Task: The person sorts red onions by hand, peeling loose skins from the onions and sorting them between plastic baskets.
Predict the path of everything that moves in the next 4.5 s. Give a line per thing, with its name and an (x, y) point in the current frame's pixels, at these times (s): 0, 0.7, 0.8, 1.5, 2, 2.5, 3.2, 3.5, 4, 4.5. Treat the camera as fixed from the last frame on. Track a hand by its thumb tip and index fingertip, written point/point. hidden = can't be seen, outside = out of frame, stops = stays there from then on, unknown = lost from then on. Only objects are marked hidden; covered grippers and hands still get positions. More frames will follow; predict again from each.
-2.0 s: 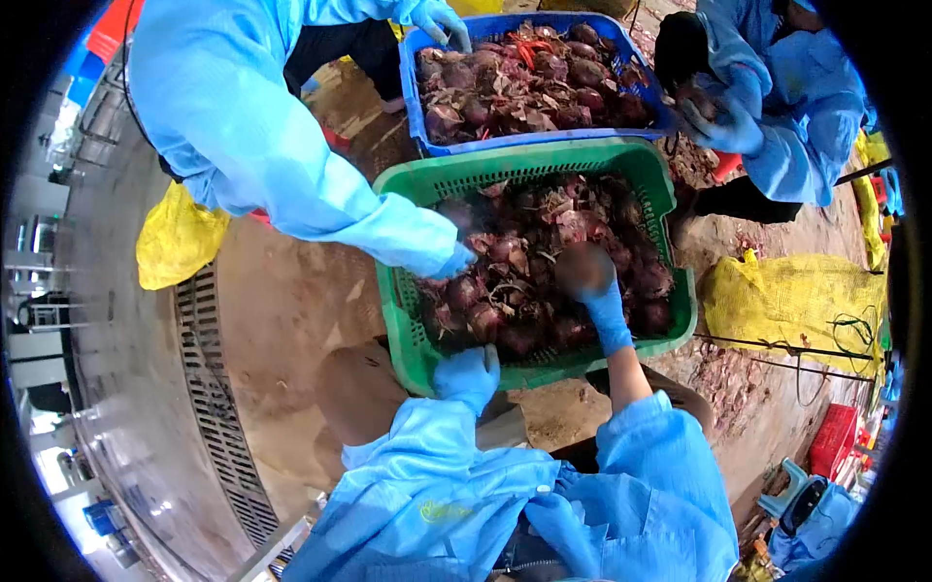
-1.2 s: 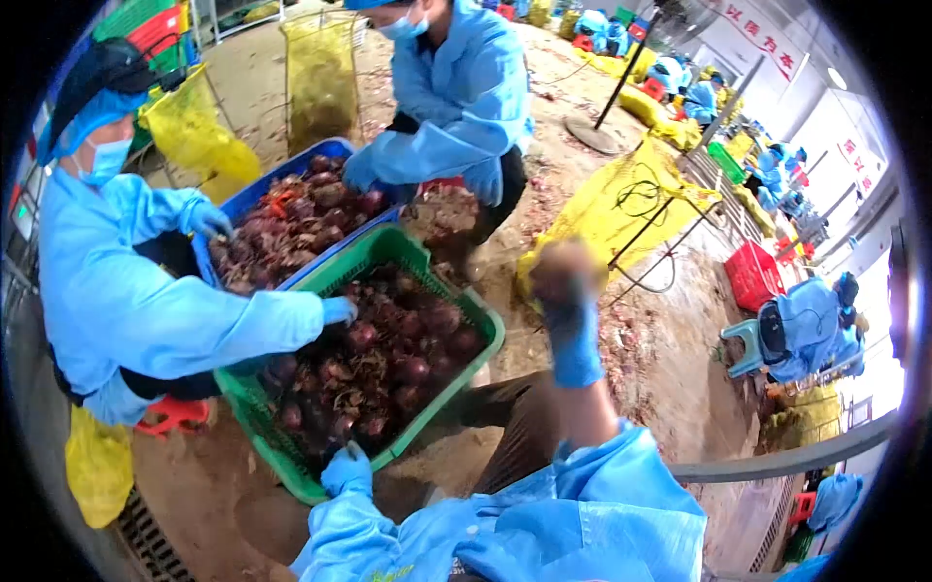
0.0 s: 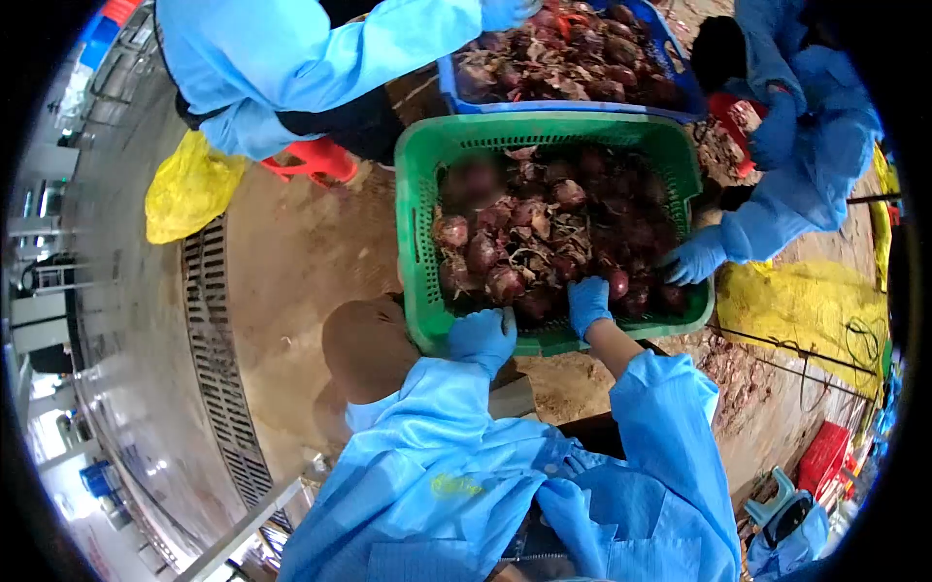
red onion with loose skin: hidden (569, 298) (575, 293) (604, 322) (615, 342) (608, 345) (623, 243) (580, 161) hidden hidden
right hand: (577, 296)/(577, 290) (591, 267)/(560, 271) (596, 279)/(565, 271) (581, 337)/(650, 283) (593, 336)/(637, 338) (581, 349)/(648, 321) (614, 253)/(616, 225) (574, 151)/(566, 130) (458, 286)/(443, 259) (471, 266)/(472, 218)

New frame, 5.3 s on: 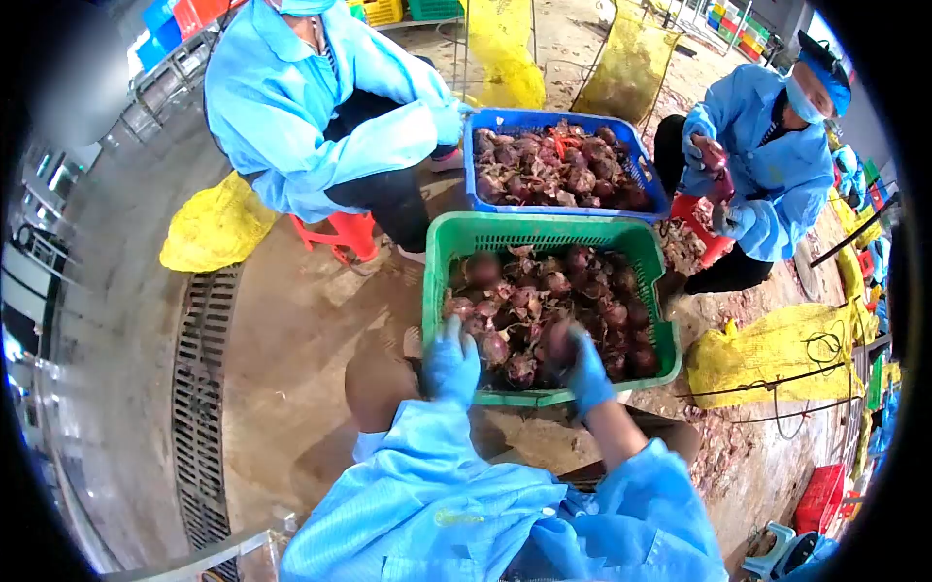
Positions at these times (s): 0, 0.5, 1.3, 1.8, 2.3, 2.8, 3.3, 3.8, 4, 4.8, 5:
red onion: hidden hidden hidden (487, 346) (572, 350) (553, 362) (527, 343) (495, 346) hidden hidden hidden
left hand: (467, 337)/(457, 319) (438, 325)/(419, 325) (437, 328)/(414, 326) (437, 326)/(415, 321) (533, 335)/(531, 303) (550, 354)/(553, 330) (540, 339)/(537, 320) (511, 356)/(489, 334) (517, 363)/(505, 356) (239, 316)/(247, 325) (248, 300)/(258, 308)
right hand: (574, 325)/(566, 336) (492, 306)/(491, 295) (462, 363)/(480, 340) (481, 350)/(491, 331) (559, 344)/(555, 323) (590, 346)/(541, 344) (557, 332)/(523, 336) (528, 392)/(538, 397) (530, 388)/(539, 393) (529, 302)/(520, 299) (555, 295)/(548, 298)

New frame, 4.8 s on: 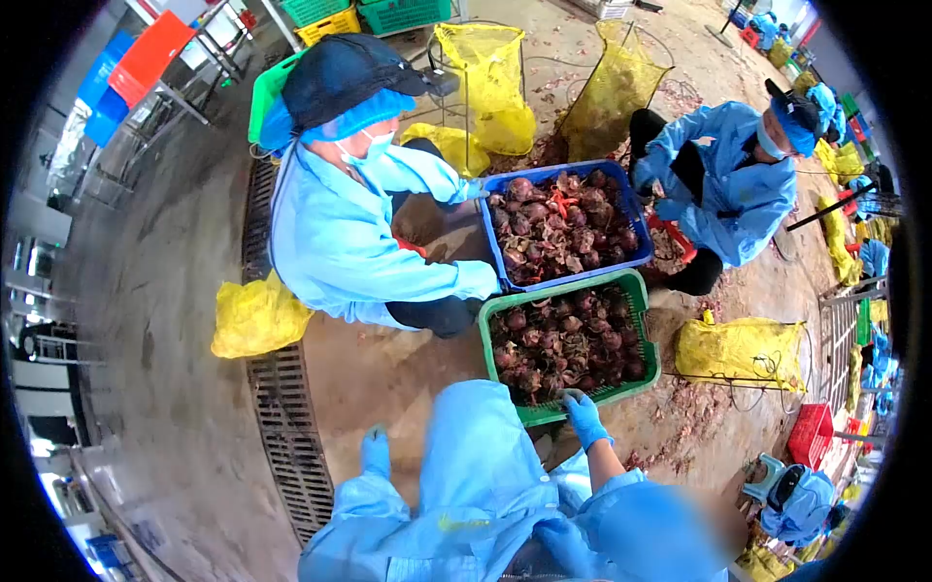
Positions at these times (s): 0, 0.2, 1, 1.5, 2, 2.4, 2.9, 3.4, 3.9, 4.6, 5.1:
red onion with papery skin: hidden hidden hidden hidden hidden hidden hidden (530, 381) (523, 378) (543, 376) (564, 393)
left hand: (380, 427)/(382, 427) (381, 414)/(385, 413) (544, 394)/(538, 390) (545, 403)/(537, 411) (548, 408)/(540, 403) (549, 420)/(548, 405) (536, 415)/(539, 408) (536, 398)/(528, 381) (527, 392)/(518, 368) (523, 374)/(537, 370) (558, 396)/(559, 377)
right hand: (566, 393)/(560, 389) (579, 395)/(575, 391) (592, 393)/(591, 391) (566, 411)/(570, 404) (571, 404)/(583, 400) (593, 390)/(596, 384) (600, 394)/(599, 394) (591, 407)/(590, 401) (590, 409)/(584, 399) (589, 410)/(585, 397) (579, 393)/(575, 372)

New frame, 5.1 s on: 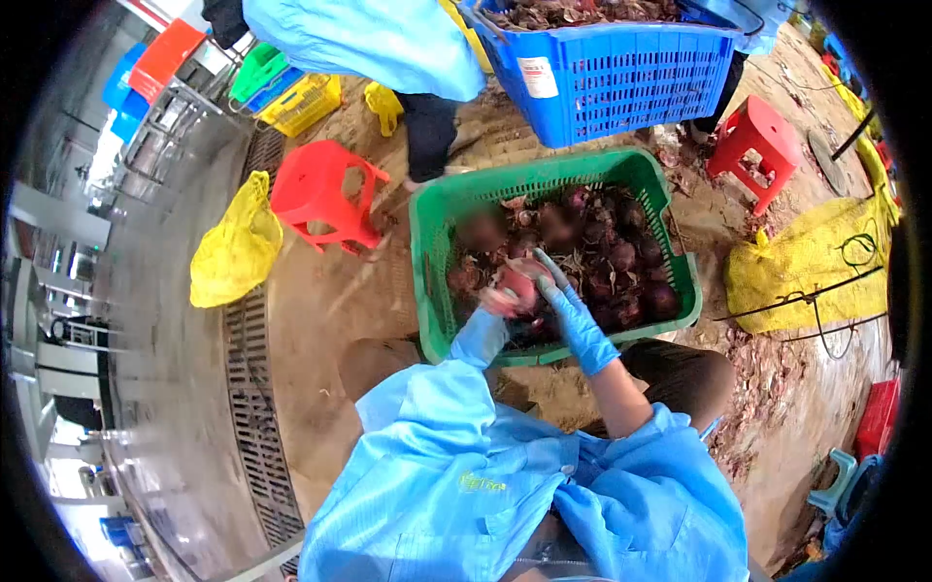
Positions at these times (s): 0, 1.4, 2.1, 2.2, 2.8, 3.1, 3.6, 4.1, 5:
left hand: (507, 293)/(517, 268) (507, 301)/(509, 281) (481, 288)/(468, 271) (474, 281)/(465, 266) (324, 330)/(319, 322) (233, 425)/(234, 419) (235, 556)/(239, 552) (123, 323)/(131, 320) (188, 147)/(193, 148)
right hand: (543, 281)/(539, 251) (547, 297)/(543, 277) (582, 325)/(589, 299) (575, 330)/(573, 307) (529, 271)/(544, 274) (453, 189)/(469, 191) (387, 202)/(399, 209) (492, 237)/(497, 248) (296, 145)/(303, 148)

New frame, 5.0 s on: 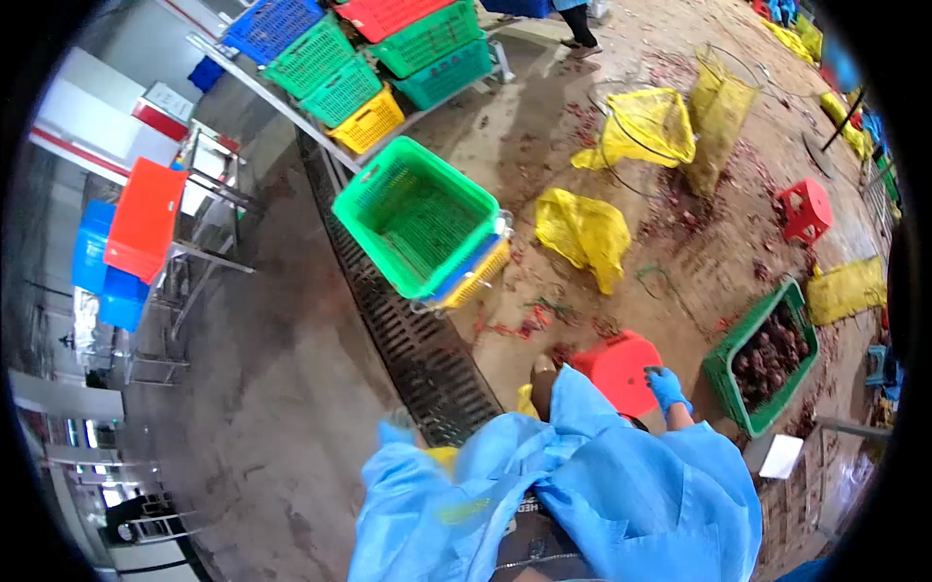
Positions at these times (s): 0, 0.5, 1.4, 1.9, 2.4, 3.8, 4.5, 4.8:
empty bright green plastic basket: (417, 215) (417, 215) (422, 222) (413, 210) hidden (717, 318) (724, 329) (721, 312)
left hand: (384, 409)/(389, 405) (378, 299)/(392, 298) (375, 248)/(380, 251) (370, 234)/(374, 237) unknown
right hand: (647, 372)/(643, 369) (505, 260)/(506, 258) (461, 268)/(467, 282) (445, 241)/(451, 251) unknown

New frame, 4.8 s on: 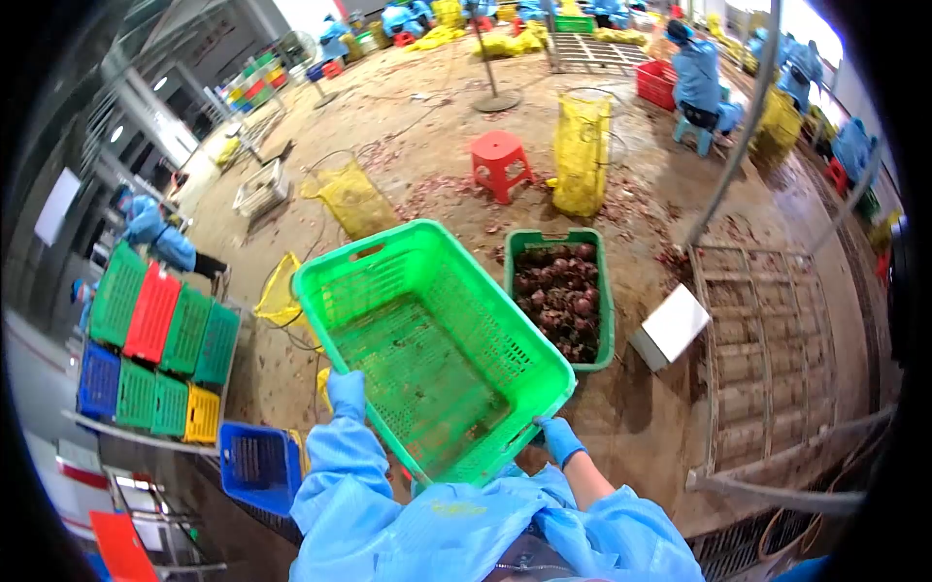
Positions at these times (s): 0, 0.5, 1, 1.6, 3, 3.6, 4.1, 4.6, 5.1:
empty bright green plastic basket: (430, 354) (442, 315) (454, 289) (442, 294) stops
left hand: (355, 373)/(350, 369) (374, 283)/(373, 283) (404, 251)/(392, 243) (447, 334)/(446, 319) (495, 410)/(488, 404) (513, 413)/(512, 415) (550, 410)/(548, 407) (581, 331)/(573, 335) (594, 335)/(584, 335)
right hand: (535, 417)/(531, 419) (483, 371)/(484, 378) (465, 349)/(462, 356) (467, 335)/(463, 340) (705, 342)/(699, 342) (663, 232)/(659, 231) (572, 206)/(573, 209) (627, 283)/(629, 287) (667, 324)/(677, 324)

